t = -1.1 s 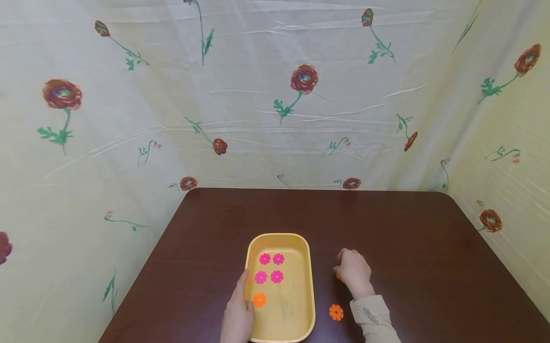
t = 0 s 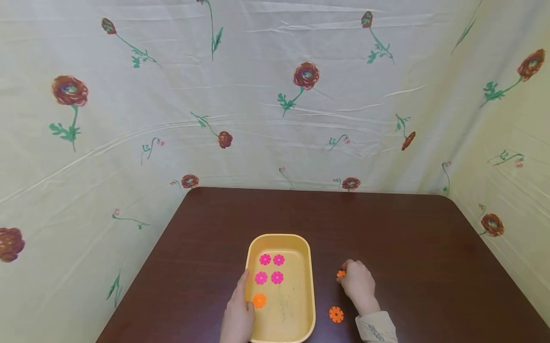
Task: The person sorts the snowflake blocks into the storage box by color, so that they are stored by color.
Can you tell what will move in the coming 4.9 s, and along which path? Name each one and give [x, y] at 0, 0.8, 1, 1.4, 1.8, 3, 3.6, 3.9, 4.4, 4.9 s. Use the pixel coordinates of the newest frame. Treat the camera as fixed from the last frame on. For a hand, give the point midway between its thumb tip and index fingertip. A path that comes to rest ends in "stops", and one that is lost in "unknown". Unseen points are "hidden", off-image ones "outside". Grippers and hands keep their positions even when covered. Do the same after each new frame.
orange snowflake block: [342, 275] [343, 279] [345, 275] [338, 263] [332, 262] [295, 261] [275, 278] [274, 289] [275, 296] [276, 298]
right hand: [332, 274] [336, 277] [338, 271] [331, 260] [325, 258] [288, 256] [269, 270] [268, 278] stops

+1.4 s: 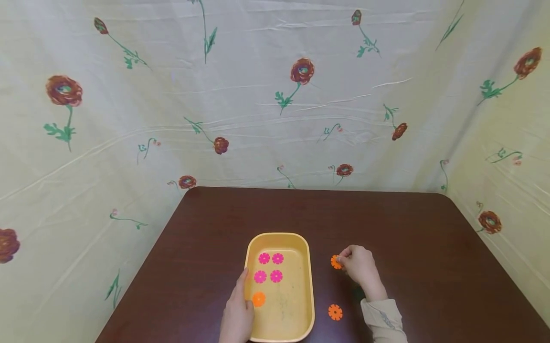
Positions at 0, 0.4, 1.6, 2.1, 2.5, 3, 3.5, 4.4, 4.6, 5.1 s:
orange snowflake block: [337, 262] [331, 261] [294, 260] [274, 277] [273, 288] [274, 295] [275, 297] [275, 304] stops
right hand: [330, 259] [324, 257] [287, 255] [268, 269] [267, 277] [264, 283] [266, 281] [268, 277] [270, 273] [273, 266]

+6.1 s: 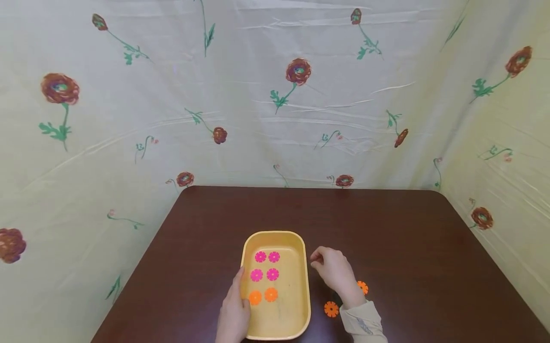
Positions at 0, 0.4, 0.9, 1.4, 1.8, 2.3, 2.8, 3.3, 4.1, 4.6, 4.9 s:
orange snowflake block: [363, 288] [363, 288] [363, 288] [363, 288] [363, 288] [361, 285] [363, 288] [352, 281] [308, 256] [279, 264] [264, 278]
right hand: [302, 261] [317, 265] [329, 271] [340, 280] [346, 281] [350, 283] [351, 286] [340, 277] [298, 253] [271, 258] [257, 268]

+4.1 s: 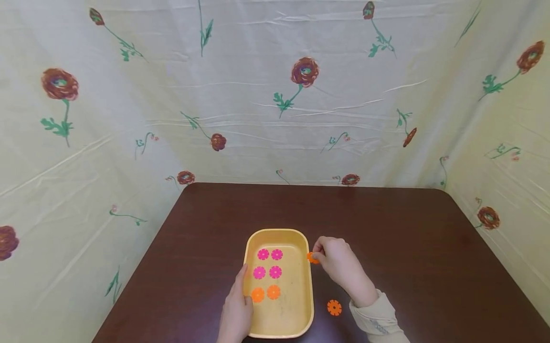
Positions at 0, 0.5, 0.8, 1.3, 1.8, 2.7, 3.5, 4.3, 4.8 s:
orange snowflake block: [314, 257] [285, 266] [270, 280] [263, 295] [259, 310] [257, 319] stops
right hand: [306, 255] [278, 260] [264, 271] [254, 284] [251, 297] [248, 300] [258, 280] [291, 262] [305, 268]

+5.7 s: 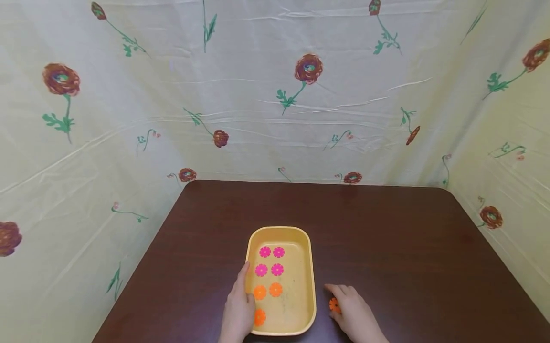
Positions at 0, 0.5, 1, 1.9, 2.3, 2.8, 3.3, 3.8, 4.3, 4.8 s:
orange snowflake block: [335, 305] [337, 306] [343, 311] [332, 282] [310, 274] [291, 279] [286, 292] [282, 304] [282, 313] [283, 319]
left hand: [241, 276] [243, 279] [247, 285] stops
right hand: [319, 299] [323, 304] [331, 314] [318, 280] [297, 272] [278, 272] unknown

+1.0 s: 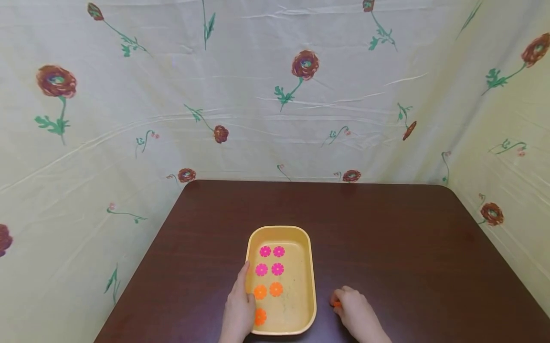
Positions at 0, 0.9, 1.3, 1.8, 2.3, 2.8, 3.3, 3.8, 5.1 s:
orange snowflake block: [337, 304] [325, 273] [303, 265] [283, 269] [279, 282] [275, 295] [274, 304] [276, 310] [277, 316]
right hand: [325, 308] [311, 272] [291, 263] [272, 263] unknown

